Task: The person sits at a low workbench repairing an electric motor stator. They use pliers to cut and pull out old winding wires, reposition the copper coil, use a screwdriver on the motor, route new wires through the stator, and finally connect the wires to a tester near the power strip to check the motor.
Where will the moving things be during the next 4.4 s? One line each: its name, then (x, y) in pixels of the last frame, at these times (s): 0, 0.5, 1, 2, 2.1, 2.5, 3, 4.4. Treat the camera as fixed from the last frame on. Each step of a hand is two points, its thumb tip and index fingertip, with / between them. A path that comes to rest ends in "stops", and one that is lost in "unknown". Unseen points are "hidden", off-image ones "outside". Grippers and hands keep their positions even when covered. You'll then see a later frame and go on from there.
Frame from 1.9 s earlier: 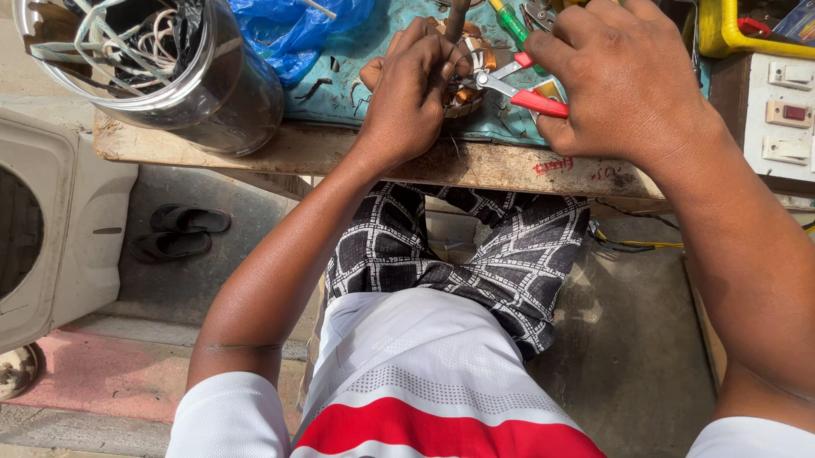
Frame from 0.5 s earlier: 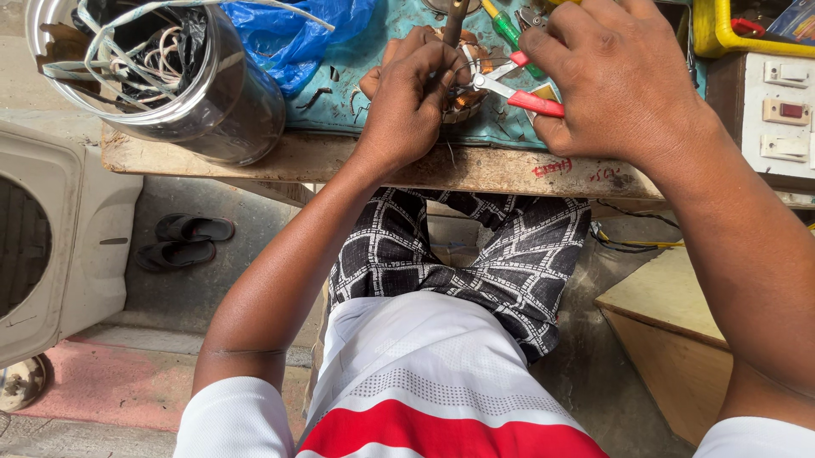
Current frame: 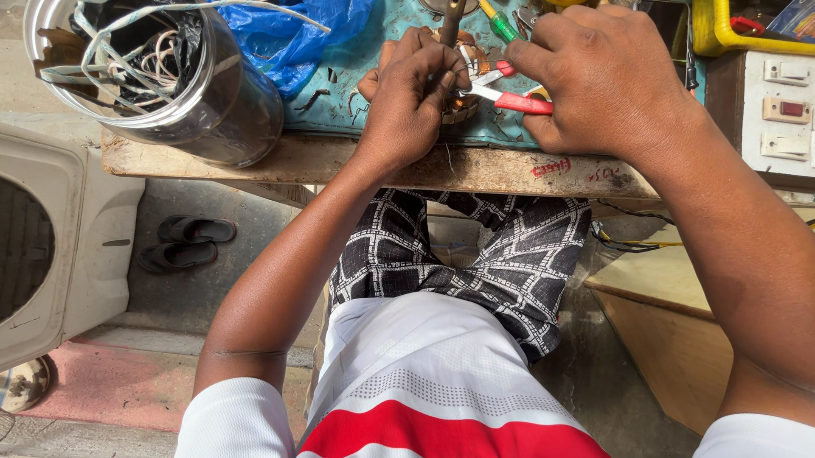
red-handled cutting pliers: (499, 87) (501, 89) (652, 16) outside stops
copper-wound motor stator with shaft: (457, 74) (456, 75) (443, 80) (428, 79) (428, 79) (428, 79) (428, 79) (442, 83)
left hand: (452, 79)/(458, 80) (454, 81)/(458, 85) (417, 65)/(428, 65) (499, 152)/(495, 146) (508, 150)/(505, 143) (452, 68)/(454, 62) (434, 127)/(385, 59) (458, 146)/(451, 120)
right hand: (536, 112)/(524, 63) (540, 106)/(536, 73) (630, 64)/outside (519, 181)/(520, 144) (531, 162)/(516, 158) (613, 75)/(616, 76) (564, 95)/(565, 80) (474, 125)/(462, 100)

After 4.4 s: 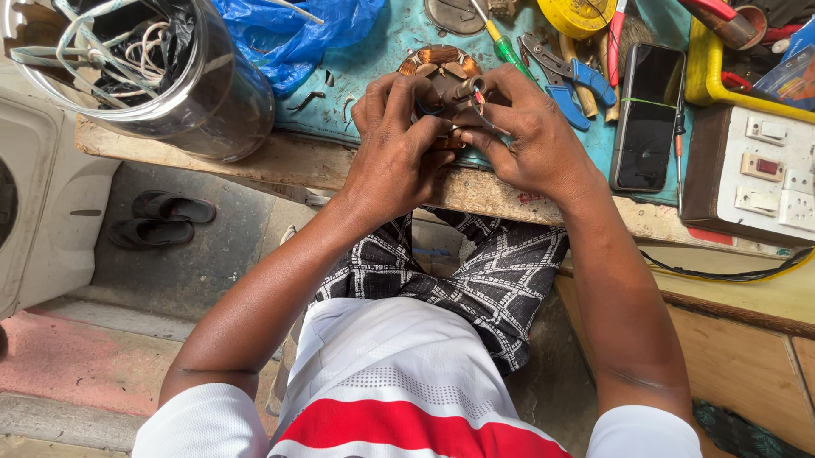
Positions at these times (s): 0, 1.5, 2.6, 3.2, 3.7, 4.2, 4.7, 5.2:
thin strand of wire: hidden hidden hidden hidden (462, 256) (453, 156) (457, 137) (456, 139)
left hand: (450, 159)/(445, 133) (441, 158)/(441, 134) (440, 147)/(434, 107) (458, 209)/(455, 151) (437, 275)/(449, 254) (401, 142)/(387, 140) (420, 124)/(402, 111) (421, 129)/(406, 113)
right hand: (467, 140)/(458, 115) (636, 119)/(642, 114) outside (558, 221)/(583, 222) (473, 267)/(475, 252) (506, 173)/(509, 166) (483, 158)/(486, 150) (482, 155)/(486, 152)

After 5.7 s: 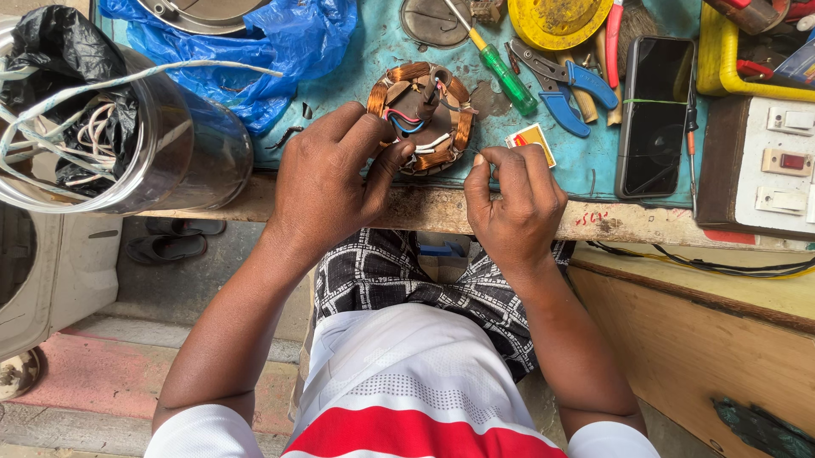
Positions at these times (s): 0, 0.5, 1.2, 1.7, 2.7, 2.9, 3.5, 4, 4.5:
copper-wound motor stator with shaft: (420, 117) (420, 117) (420, 117) (420, 117) (414, 118) (415, 121) (422, 121) (429, 122) (437, 108)
thin strand of wire: (448, 153) (445, 161) (484, 225) (481, 231) (477, 144) (472, 144) (472, 135) (467, 131) (468, 138)
left hand: (407, 149)/(385, 140) (398, 158)/(380, 150) (436, 244)/(452, 222) (403, 224)/(401, 217) (439, 183)/(358, 86) (444, 183)/(363, 88) (454, 180)/(375, 90) (461, 181)/(388, 90) (433, 133)/(435, 115)
right hand: (483, 160)/(486, 155) (468, 170)/(473, 166) (474, 230)/(481, 227) (462, 245)/(470, 233) (457, 176)/(461, 171) (455, 172)/(457, 170) (462, 175)/(468, 169) (475, 171)/(479, 161) (476, 158)/(487, 147)

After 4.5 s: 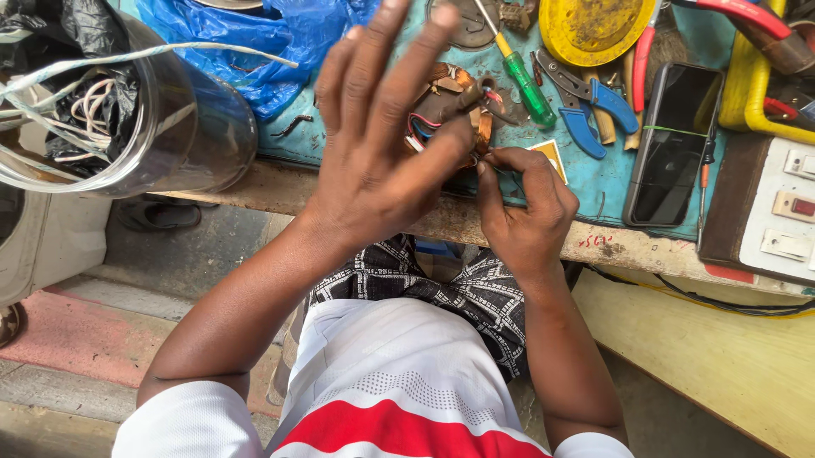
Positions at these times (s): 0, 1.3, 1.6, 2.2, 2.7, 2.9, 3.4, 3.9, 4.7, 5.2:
copper-wound motor stator with shaft: (452, 112) (434, 88) (433, 89) (438, 92) (439, 93) (439, 93) (427, 109) (445, 112) (467, 118) (467, 118)
green-handled screwdriver: (514, 64) (514, 64) (514, 64) (514, 64) (514, 64) (514, 64) (514, 64) (518, 57) (621, 151) (578, 163)
thin strand of wire: (483, 153) hidden hidden hidden hidden hidden (479, 128) stops
left hand: (445, 137)/(449, 119) (426, 108)/(411, 121) (421, 101)/(413, 115) (437, 108)/(429, 100) (440, 110)/(428, 109) (437, 113)/(431, 108) (439, 153)/(425, 103) (475, 178)/(454, 126) (491, 208)/(475, 130) (494, 209)/(476, 125)
right hand: (485, 165)/(497, 156) (454, 146)/(468, 132) (451, 147)/(462, 137) (457, 147)/(471, 134) (461, 149)/(469, 141) (461, 149)/(471, 137) (495, 159)/(508, 134) (537, 100)/(551, 73) (682, 164)/outside (622, 179)/(802, 162)

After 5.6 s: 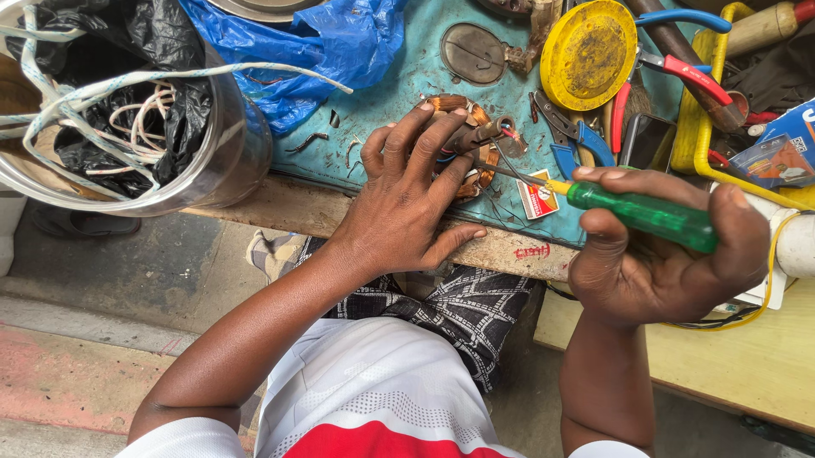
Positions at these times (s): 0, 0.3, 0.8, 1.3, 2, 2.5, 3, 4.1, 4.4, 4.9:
copper-wound motor stator with shaft: (460, 144) (455, 142) (443, 140) (441, 130) (445, 126) (437, 129) (442, 132) (442, 124) stops
green-handled screwdriver: (581, 193) (611, 184) (643, 176) (557, 131) (544, 151) stops
thin strand of wire: (509, 162) (509, 162) hidden hidden hidden (515, 213) (528, 206) (494, 196) (489, 196) (485, 193)
left hand: (480, 233)/(463, 154) (477, 234)/(461, 154) (432, 172)/(444, 151) (418, 134)/(446, 125) (435, 141)/(444, 123) (409, 129)/(419, 102) (416, 127)/(421, 108) (455, 180)/(467, 150) (453, 182)/(469, 156) (449, 182)/(460, 150)
right hand: (610, 204)/(745, 199) (651, 178)/(741, 175) (684, 180)/(736, 178) (552, 133)/(577, 141) (469, 178)/(473, 170) (535, 199)/(541, 185) (588, 181)/(622, 168) (490, 172)/(492, 163) stops

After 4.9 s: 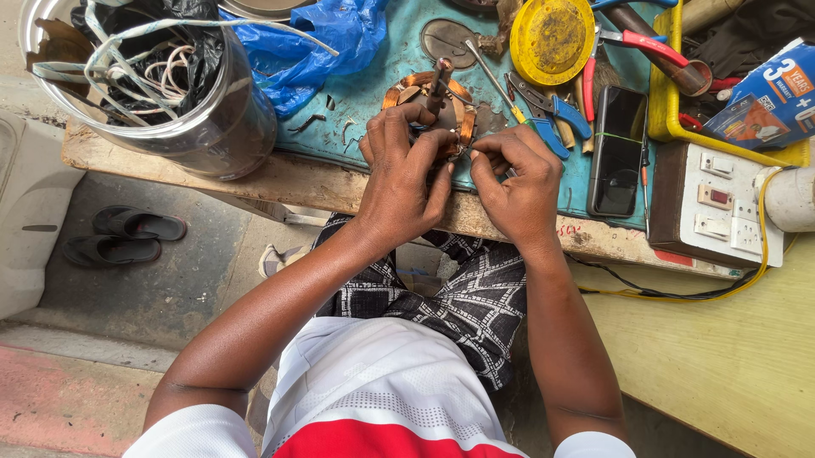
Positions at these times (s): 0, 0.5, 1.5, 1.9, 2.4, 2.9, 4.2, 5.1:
thin strand of wire: (466, 149) (463, 146) (456, 141) (454, 143) (451, 146) hidden (445, 159) (452, 146)
left hand: (444, 170)/(450, 138) (450, 165)/(448, 135) (439, 146)/(443, 126) (435, 143)/(443, 130) (432, 150)/(423, 126) (368, 99)/(364, 84) (392, 141)/(389, 138) (400, 123)/(406, 106)
right hand: (478, 154)/(477, 146) (473, 151)/(473, 142) (465, 150)/(471, 139) (460, 147)/(483, 135) (453, 151)/(477, 135) (474, 153)/(494, 134) (482, 142)/(478, 140) (461, 155)/(461, 147)

